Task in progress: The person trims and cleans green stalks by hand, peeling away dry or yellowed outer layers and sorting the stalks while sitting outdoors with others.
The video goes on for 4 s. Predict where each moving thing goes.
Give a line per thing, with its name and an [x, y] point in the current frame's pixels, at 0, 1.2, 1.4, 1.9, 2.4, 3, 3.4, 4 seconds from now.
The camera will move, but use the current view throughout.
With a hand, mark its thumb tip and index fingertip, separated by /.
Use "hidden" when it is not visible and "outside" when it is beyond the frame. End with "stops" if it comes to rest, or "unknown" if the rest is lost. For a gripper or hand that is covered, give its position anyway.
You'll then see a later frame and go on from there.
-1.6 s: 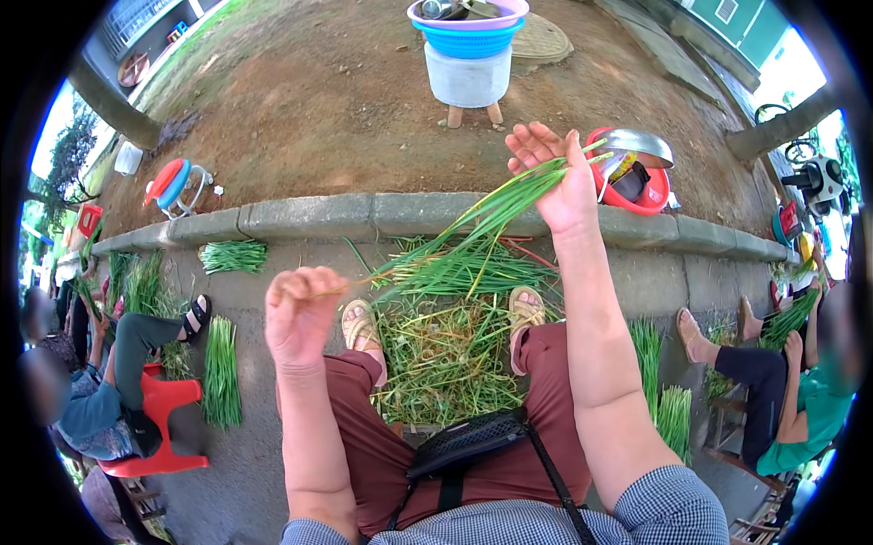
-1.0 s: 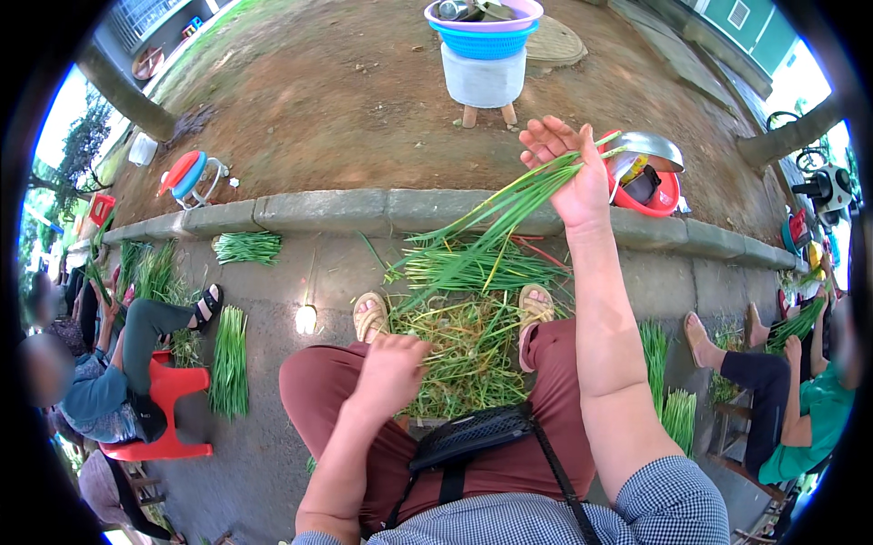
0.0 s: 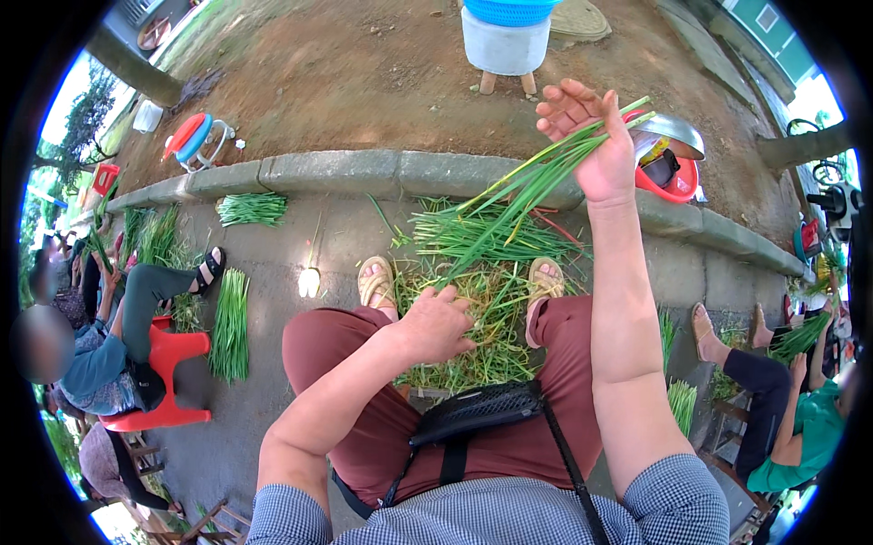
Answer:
small bunch of green stalks: [548, 174] [539, 186] [544, 191] [565, 187] [573, 176] [529, 195] [484, 211] [469, 218]
left hand: [448, 332]/[466, 331] [451, 213]/[450, 205] [439, 205]/[440, 198] [358, 203]/[354, 195] [429, 273]/[429, 255] [475, 237]/[470, 213] [481, 224]/[474, 216] [449, 205]/[456, 211]
right hand: [619, 94]/[565, 81] [558, 98]/[509, 124] [555, 101]/[509, 126] [602, 92]/[554, 110] [622, 95]/[579, 107] [546, 102]/[508, 133] [474, 138]/[451, 180] [458, 170]/[445, 177]

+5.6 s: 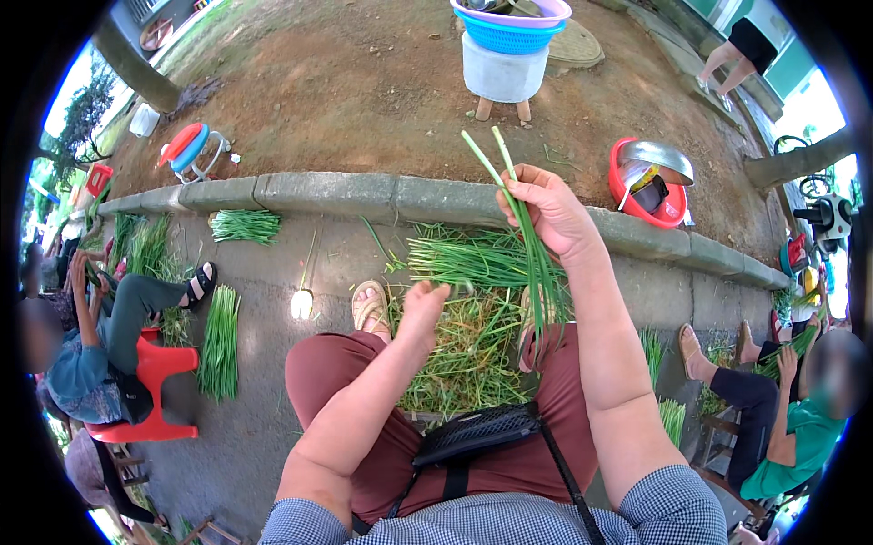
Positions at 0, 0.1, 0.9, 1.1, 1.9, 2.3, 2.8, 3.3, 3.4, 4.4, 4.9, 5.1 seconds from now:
small bunch of green stalks: [529, 234] [520, 241] [476, 255] [475, 255] [485, 255] [474, 276] [487, 277] [500, 263] [503, 257] [465, 275] [463, 253] [458, 250]
left hand: [443, 275]/[438, 271] [439, 258]/[433, 248] [434, 233]/[436, 229] [430, 234]/[432, 234] [429, 232]/[435, 224] [426, 227]/[428, 230] [425, 230]/[437, 232] [395, 228]/[400, 233] [406, 243]/[403, 247] [387, 219]/[414, 210] [463, 254]/[456, 245] [462, 253]/[454, 249]
right hand: [510, 181]/[505, 180] [494, 193]/[489, 193] [455, 234]/[451, 219] [457, 231]/[450, 215] [468, 223]/[457, 215] [435, 244]/[433, 245] [448, 234]/[448, 241] [467, 214]/[464, 220] [474, 207]/[470, 212] [447, 225]/[438, 242] [485, 182]/[450, 194] [473, 193]/[438, 208]

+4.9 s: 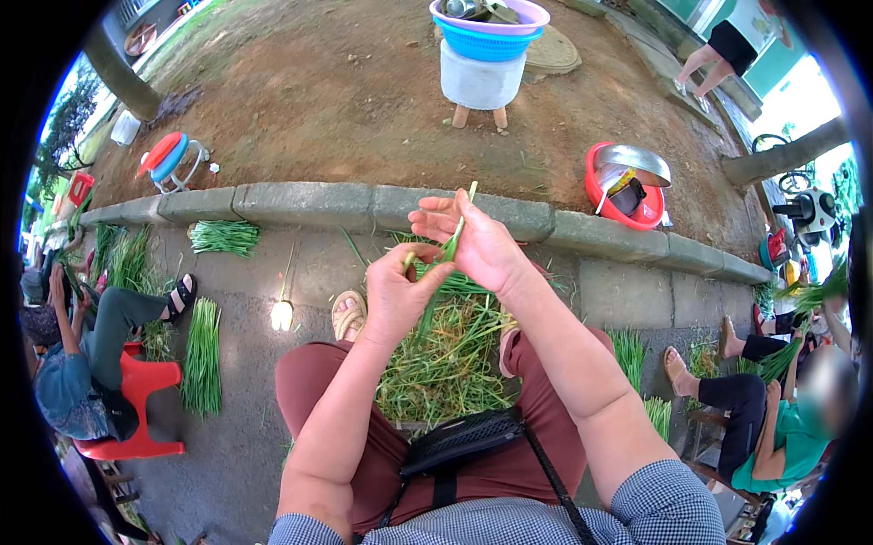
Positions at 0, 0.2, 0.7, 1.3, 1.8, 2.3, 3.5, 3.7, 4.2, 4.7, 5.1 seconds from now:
small bunch of green stalks: [441, 262] [436, 259] [414, 282] [404, 266] [383, 284] [398, 287] [407, 294] [402, 294] [410, 295] stops
left hand: [441, 262]/[434, 254] [440, 262]/[431, 258] [413, 253]/[412, 251] [414, 257]/[408, 251] [389, 250]/[387, 244] [399, 248]/[406, 242] [415, 261]/[418, 268] [410, 260]/[415, 268] [406, 258]/[419, 266] [415, 261]/[427, 273] [412, 255]/[428, 267]
right hand: [462, 191]/[427, 203] [449, 202]/[415, 218] [417, 247]/[418, 241] [427, 243]/[435, 239] [517, 175]/[519, 177] [430, 260]/[434, 251] [441, 220]/[435, 232] [470, 196]/[459, 204] [446, 244]/[450, 232] [427, 235]/[421, 248] [447, 240]/[447, 234]

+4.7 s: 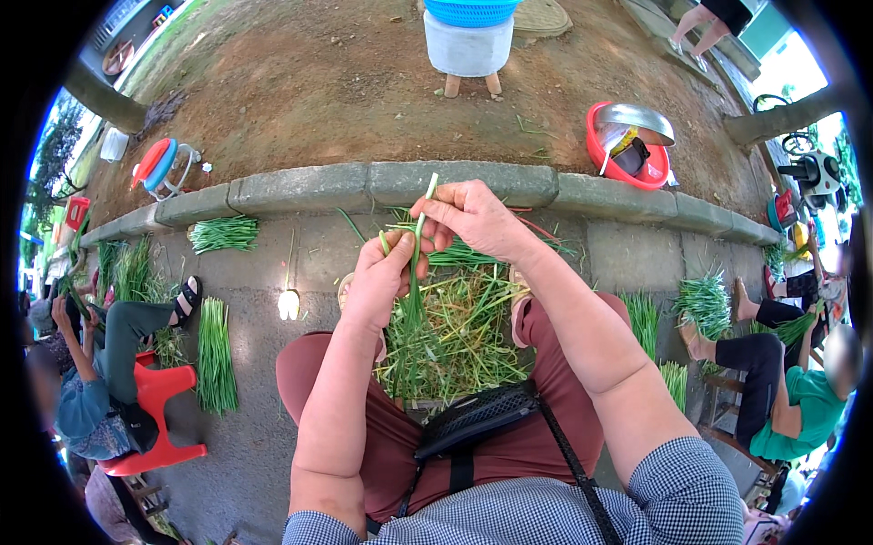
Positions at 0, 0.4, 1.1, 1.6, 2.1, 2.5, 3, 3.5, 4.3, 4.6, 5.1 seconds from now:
small bunch of green stalks: [413, 272] [414, 274] [423, 276] [388, 251] [485, 209] [539, 194] [544, 198] [543, 191] [487, 159] [475, 161] [488, 163]
left hand: [413, 235]/[427, 247] [409, 229]/[428, 240] [432, 238]/[439, 256] [348, 204]/[369, 205] [339, 199]/[365, 187] [382, 220]/[407, 224] [417, 248]/[426, 254] [402, 238]/[400, 239] [360, 232]/[367, 227] [354, 255]/[360, 248] [371, 268]/[370, 269]
right hand: [423, 207]/[419, 220] [446, 210]/[446, 203] [410, 218]/[399, 223] [413, 265]/[403, 194] [493, 122]/[479, 155] [617, 102]/[606, 108] [631, 103]/[619, 106] [621, 101]/[613, 107] [590, 99]/[561, 101] [578, 95]/[544, 99] [596, 93]/[564, 96]

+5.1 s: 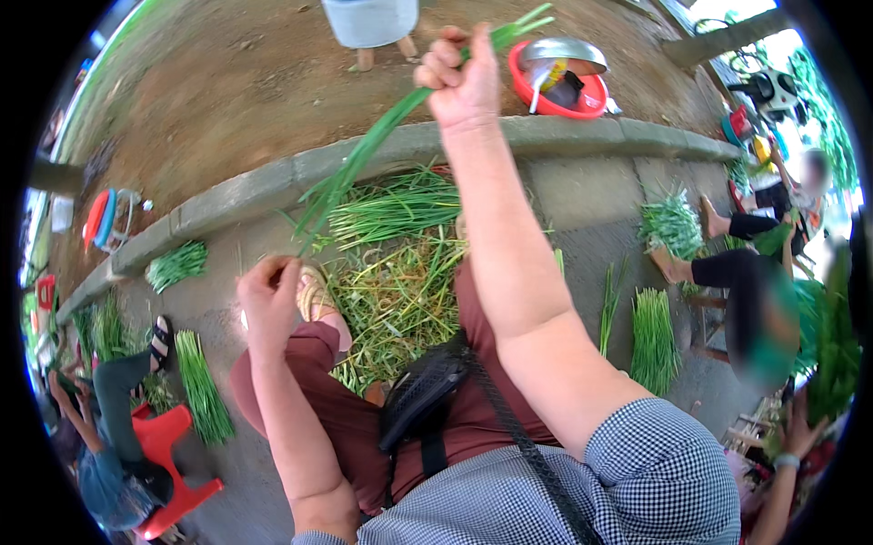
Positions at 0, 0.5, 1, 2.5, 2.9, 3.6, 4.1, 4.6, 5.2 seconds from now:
small bunch of green stalks: [386, 124] [431, 121] [435, 140] [420, 118] [434, 129] [430, 133] [422, 125] stops
left hand: [295, 261]/[295, 262] [274, 232]/[274, 238] [285, 227]/[296, 232] [334, 243]/[343, 247] [289, 239]/[307, 255] [342, 246]/[340, 241] [261, 240]/[263, 244] [332, 233]/[343, 235] [329, 230]/[348, 243]
right hand: [491, 25]/[452, 35] [538, 33]/[504, 39] [534, 28]/[517, 34] [525, 36]/[497, 35] [533, 39]/[511, 41] [525, 38]/[503, 40] [532, 44]/[502, 43] stops

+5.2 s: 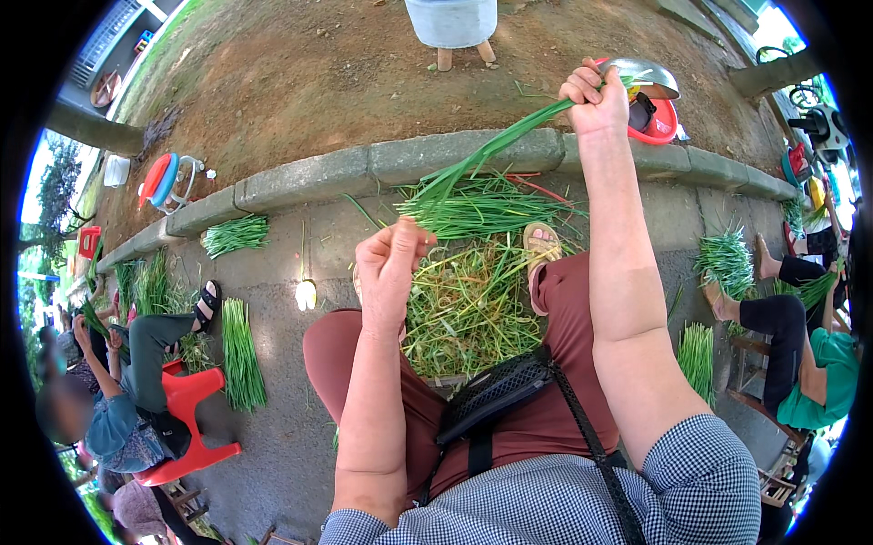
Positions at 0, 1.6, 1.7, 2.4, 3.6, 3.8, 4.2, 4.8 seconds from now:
small bunch of green stalks: [505, 138] [513, 118] [512, 116] [646, 221] [656, 333] [658, 325] [663, 317] hidden
left hand: [414, 222]/[431, 238] [376, 209]/[377, 213] [374, 207]/[377, 213] [388, 261]/[381, 248] [474, 295]/[471, 279] [484, 295]/[477, 277] [464, 282]/[449, 291] [443, 221]/[430, 211]
right hand: [614, 66]/[589, 62] [600, 66]/[597, 63] [608, 66]/[606, 65] [629, 205]/[636, 221] [585, 320]/[596, 315] [589, 314]/[599, 311] [609, 294]/[615, 296] [498, 153]/[501, 152]

